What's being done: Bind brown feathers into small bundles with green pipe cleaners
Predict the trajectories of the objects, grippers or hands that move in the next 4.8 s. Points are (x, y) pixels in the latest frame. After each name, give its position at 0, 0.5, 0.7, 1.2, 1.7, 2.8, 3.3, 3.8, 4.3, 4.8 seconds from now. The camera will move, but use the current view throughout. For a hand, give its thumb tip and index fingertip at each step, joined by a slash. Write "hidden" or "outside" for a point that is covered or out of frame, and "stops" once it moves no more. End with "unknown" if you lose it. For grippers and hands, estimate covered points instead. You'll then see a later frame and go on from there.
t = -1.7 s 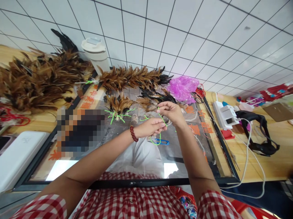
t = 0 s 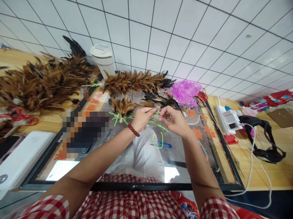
small brown feather bundle with green tie: (155, 114) (157, 117) (156, 112) (152, 116) (153, 122) (159, 116) (158, 115) (157, 116) (156, 115) (154, 118)
left hand: (158, 109)/(156, 114) (165, 118)/(158, 126) (159, 110)/(155, 119) (158, 109)/(156, 108) (161, 116)/(158, 122) (162, 114)/(162, 122) (160, 115)/(160, 117) (160, 115)/(162, 114) (158, 112)/(159, 113) (151, 107)/(151, 110)
right hand: (160, 118)/(161, 117) (160, 115)/(166, 110) (160, 111)/(165, 103) (157, 112)/(160, 114) (169, 112)/(164, 113) (165, 116)/(161, 115) (163, 118)/(160, 118) (162, 113)/(161, 117) (161, 113)/(162, 114) (161, 121)/(162, 122)

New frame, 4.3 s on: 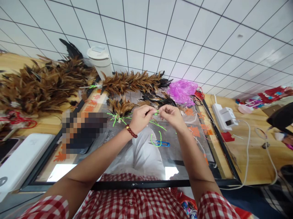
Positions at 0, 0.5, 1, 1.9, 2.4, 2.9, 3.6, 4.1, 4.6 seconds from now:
small brown feather bundle with green tie: (153, 114) (150, 118) (150, 113) (134, 113) (127, 111) stops
left hand: (155, 111)/(156, 113) (148, 106)/(149, 109) (153, 108)/(152, 108) (166, 130)/(173, 128) (150, 112)/(148, 109) (147, 109)/(144, 107) (147, 109)/(145, 107) (153, 109)/(151, 112) (147, 106)/(147, 107)
right hand: (158, 112)/(159, 113) (159, 120)/(160, 121) (160, 107)/(161, 109) (143, 117)/(142, 114) (166, 109)/(165, 110) (168, 111)/(165, 111) (161, 112)/(161, 113) (155, 116)/(155, 114) (165, 123)/(163, 124)

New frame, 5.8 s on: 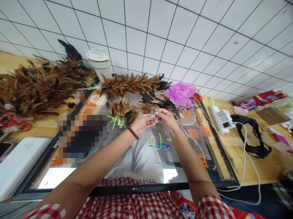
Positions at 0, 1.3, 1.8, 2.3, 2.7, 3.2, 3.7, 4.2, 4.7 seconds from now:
small bunch of brown and dark feathers: (155, 116) (157, 119) (164, 119) (159, 117) (159, 117) (157, 115) (155, 113) (152, 112) (151, 112)
green pipe cleaner strands: hidden (162, 118) (162, 148) stops
left hand: (155, 116)/(156, 116) (160, 120)/(158, 121) (162, 126)/(160, 127) (159, 118)/(158, 119) (160, 121)/(159, 121) (161, 122)/(161, 123) (159, 119)/(158, 121) (154, 115)/(153, 116) (152, 112)/(151, 114)
right hand: (156, 113)/(157, 114) (166, 113)/(166, 114) (176, 106)/(178, 107) (163, 108)/(164, 109) (161, 110)/(162, 110) (159, 117)/(159, 119) (170, 109)/(170, 106) (170, 112)/(168, 113) (165, 113)/(162, 112)

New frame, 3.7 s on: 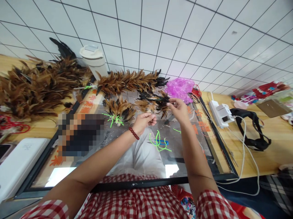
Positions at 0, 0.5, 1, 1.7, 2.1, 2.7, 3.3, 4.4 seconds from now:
small bunch of brown and dark feathers: (152, 110) (149, 109) (148, 110) (143, 106) (142, 106) (143, 107) (145, 111) (152, 113)
green pipe cleaner, U-shaped: (155, 142) (155, 142) (155, 142) (155, 142) (155, 142) (155, 142) (179, 136) (191, 141)
green pipe cleaner strands: (161, 145) (161, 145) (161, 145) (161, 145) (161, 145) (161, 145) (182, 138) (193, 145)
pile of loose brown and black feathers: (154, 102) (154, 102) (154, 102) (156, 105) (161, 106) stops
left hand: (157, 116)/(156, 118) (152, 112)/(151, 113) (150, 109)/(148, 111) (147, 108)/(146, 111) (147, 107)/(146, 110) (149, 109)/(147, 112) (147, 113)/(146, 115) (152, 118)/(153, 119)
right hand: (167, 105)/(167, 103) (168, 108)/(166, 109) (163, 110)/(160, 109) (154, 108)/(152, 104) (169, 103)/(171, 95) (172, 128)/(165, 127) (170, 141)/(167, 142) (163, 122)/(160, 121)

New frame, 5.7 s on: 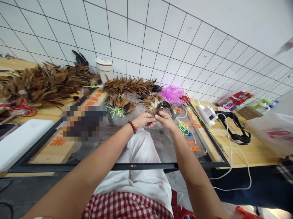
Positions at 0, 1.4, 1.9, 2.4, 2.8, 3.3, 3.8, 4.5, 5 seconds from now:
small bunch of brown and dark feathers: (155, 113) (153, 108) (155, 113) (154, 110) (154, 111) (152, 104) (146, 102) (142, 101) (142, 101)
left hand: (158, 119)/(155, 122) (152, 111)/(152, 112) (156, 117)/(155, 119) (155, 115)/(154, 117) (158, 119)/(157, 121) (153, 112)/(154, 113) (149, 110)/(150, 111) (146, 107)/(147, 108) (146, 107)/(147, 109)
right hand: (155, 116)/(155, 119) (161, 109)/(162, 112) (158, 110)/(160, 113) (160, 110)/(161, 109) (156, 115)/(155, 117) (164, 112)/(164, 112) (164, 112)/(166, 114) (168, 111)/(169, 113) (167, 114)/(167, 115)

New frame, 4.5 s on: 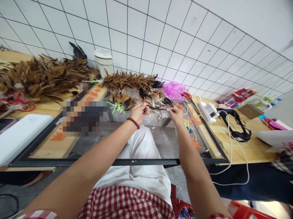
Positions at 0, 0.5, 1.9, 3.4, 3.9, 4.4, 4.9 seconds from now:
small bunch of brown and dark feathers: (143, 97) (143, 97) (152, 109) (144, 97) (144, 97) (149, 101) (152, 102)
left hand: (147, 103)/(147, 104) (147, 103)/(148, 105) (154, 110)/(154, 113) (146, 102)/(145, 106) (147, 102)/(145, 106) (152, 105)/(150, 108) (153, 109)/(152, 110)
right hand: (169, 108)/(170, 109) (168, 111)/(168, 112) (154, 115)/(154, 111) (152, 108)/(153, 108) (165, 107)/(164, 109) (165, 106)/(164, 109) (161, 106)/(161, 108)

